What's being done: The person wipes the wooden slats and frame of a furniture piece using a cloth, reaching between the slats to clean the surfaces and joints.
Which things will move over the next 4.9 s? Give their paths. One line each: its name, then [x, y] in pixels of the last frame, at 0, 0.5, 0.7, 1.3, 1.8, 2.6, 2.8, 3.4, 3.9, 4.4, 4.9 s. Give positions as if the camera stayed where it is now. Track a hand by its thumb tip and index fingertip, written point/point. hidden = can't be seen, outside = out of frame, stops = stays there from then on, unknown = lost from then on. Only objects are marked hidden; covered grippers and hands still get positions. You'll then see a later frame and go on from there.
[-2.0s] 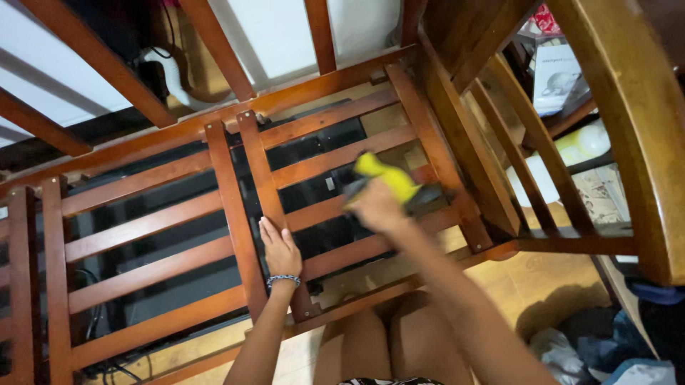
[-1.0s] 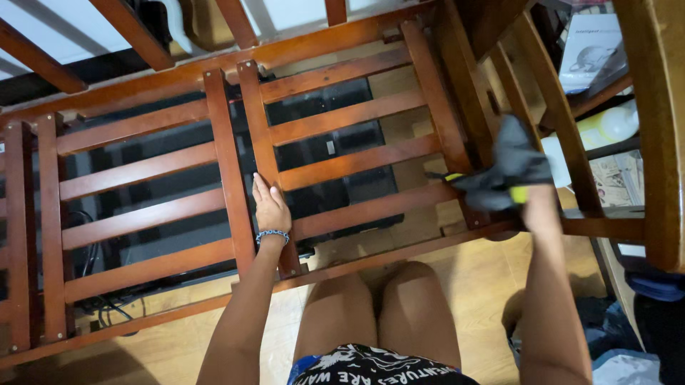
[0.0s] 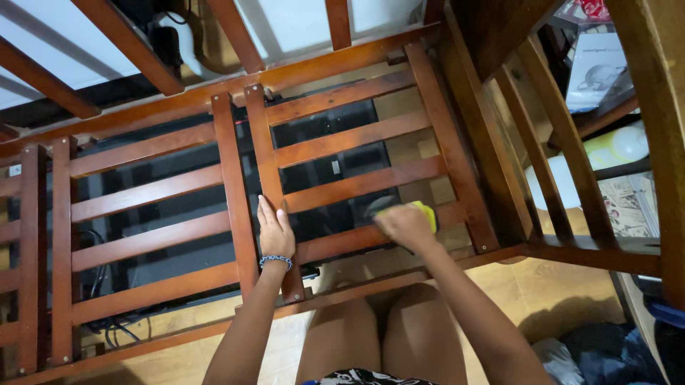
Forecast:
yellow and gray cleaning cloth: [405, 214] [496, 166] [499, 177] [453, 187] [448, 149] [436, 91] [439, 77] [431, 54] [417, 65] [379, 76] [473, 82]
left hand: [279, 209]/[258, 194] [283, 209]/[258, 194] [287, 208]/[262, 193] [292, 191]/[269, 175] [276, 168]/[255, 162] [272, 161]/[268, 171] [269, 159]/[265, 169] stops
right hand: [383, 214]/[390, 213] [503, 171]/[504, 154] [510, 185]/[508, 169] [450, 195]/[454, 180] [440, 156]/[448, 139] [426, 97]/[438, 87] [437, 78]/[441, 74] [422, 61]/[427, 38] [415, 79]/[409, 52] [384, 81]/[380, 54] [462, 63]/[476, 65]

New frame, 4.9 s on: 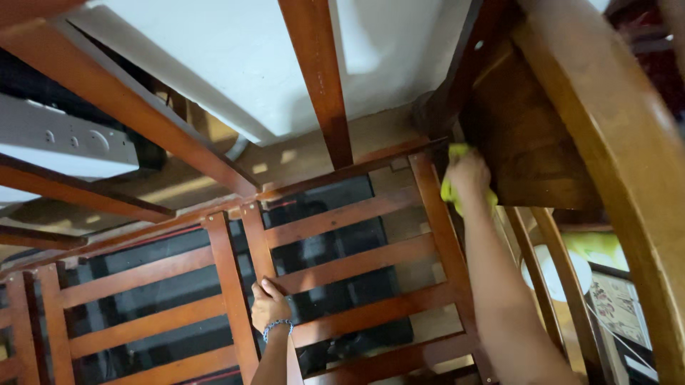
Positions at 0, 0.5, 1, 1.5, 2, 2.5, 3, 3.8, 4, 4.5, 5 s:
yellow and gray cleaning cloth: [463, 178] [463, 183] [440, 78] [434, 129] [444, 108] [464, 105] [344, 17] [322, 78] [330, 109] [409, 170] [367, 187]
left hand: [264, 280]/[257, 281] [268, 282]/[259, 284] [268, 283]/[262, 286] [271, 279]/[265, 282] [271, 279]/[264, 282] [270, 279]/[264, 282] [270, 278]/[266, 281] [272, 275]/[268, 278] [272, 273]/[269, 278] [275, 276]/[269, 280] [276, 281]/[270, 284]
right hand: [452, 159]/[466, 157] [464, 168]/[461, 139] [440, 90]/[485, 77] [433, 142]/[457, 119] [437, 118]/[466, 79] [466, 111]/[488, 68] [359, 43]/outside [311, 60]/[352, 24] [317, 92]/[358, 62] [412, 169]/[434, 145] [371, 196]/[369, 170]

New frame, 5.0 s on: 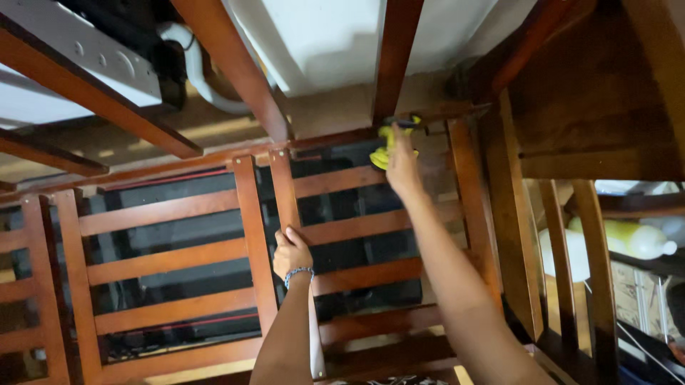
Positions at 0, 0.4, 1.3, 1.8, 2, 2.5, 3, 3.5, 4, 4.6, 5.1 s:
yellow and gray cleaning cloth: [393, 141] [459, 167] [359, 185] [314, 226] [361, 221] [555, 239] [446, 247] [432, 211] [334, 227] [412, 205] [401, 167]
right hand: [395, 151]/[397, 123] [486, 168]/[485, 153] [352, 192]/[350, 176] [316, 237]/[303, 228] [367, 226]/[354, 221] [503, 202]/[500, 192] [511, 218]/[509, 209] [425, 210]/[423, 204] [313, 234]/[315, 230] [426, 197]/[421, 194] [398, 175]/[396, 168]

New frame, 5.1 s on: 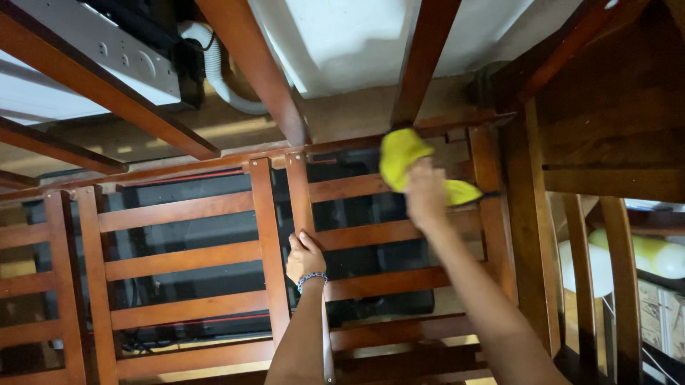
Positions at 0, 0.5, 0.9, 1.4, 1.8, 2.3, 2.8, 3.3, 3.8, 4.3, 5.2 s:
yellow and gray cleaning cloth: [415, 169] [307, 201] [309, 201] [309, 201] [309, 192] [339, 150] [351, 138] [342, 134] [396, 128] [396, 133] outside
left hand: [302, 233]/[294, 234] [304, 232]/[296, 232] [303, 231]/[296, 232] [311, 232]/[296, 219] [322, 200]/[310, 182] [342, 151]/[334, 125] [386, 133]/[387, 108] [359, 139]/[368, 116] [415, 137]/[422, 115] [422, 146]/[416, 139] outside
right hand: [412, 178]/[410, 171] [313, 224]/[304, 204] [385, 210]/[396, 220] [377, 212]/[386, 223] [378, 212]/[386, 223] [379, 210]/[387, 222] [379, 209]/[387, 222] [379, 207]/[386, 221] [377, 217]/[385, 222] [377, 215]/[383, 220] [381, 207]/[388, 223]

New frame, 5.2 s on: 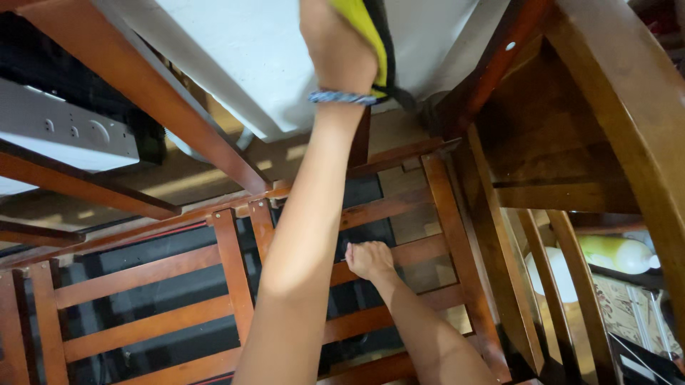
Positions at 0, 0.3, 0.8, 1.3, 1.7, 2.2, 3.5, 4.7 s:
yellow and gray cleaning cloth: [370, 45] [348, 77] [340, 171] [325, 175] [294, 176] [213, 33] [271, 74] [373, 3]
left hand: [335, 16]/outside [336, 60]/[338, 41] [347, 165]/[340, 143] [329, 177]/[323, 159] [296, 177]/[296, 163] [257, 35]/[238, 25] [297, 69]/[314, 44] [332, 3]/outside

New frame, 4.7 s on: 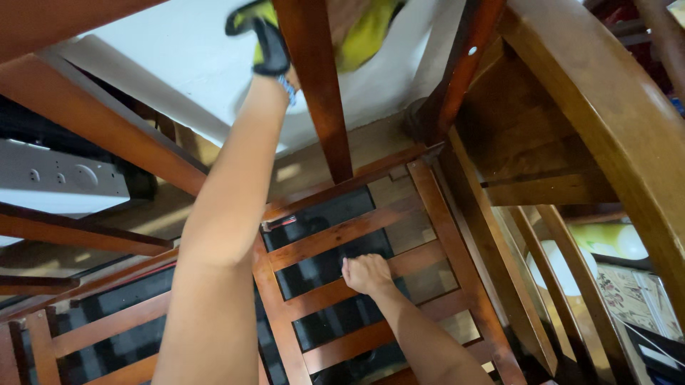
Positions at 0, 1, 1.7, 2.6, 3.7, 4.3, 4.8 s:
yellow and gray cleaning cloth: [340, 30] [109, 128] [211, 193] [250, 237] [275, 296] [337, 246] [345, 247]
left hand: [301, 34]/[305, 15] [156, 128]/[151, 118] [227, 175]/[229, 171] [253, 230]/[253, 223] [287, 302]/[281, 289] [354, 256]/[348, 243] [304, 344]/[274, 329]

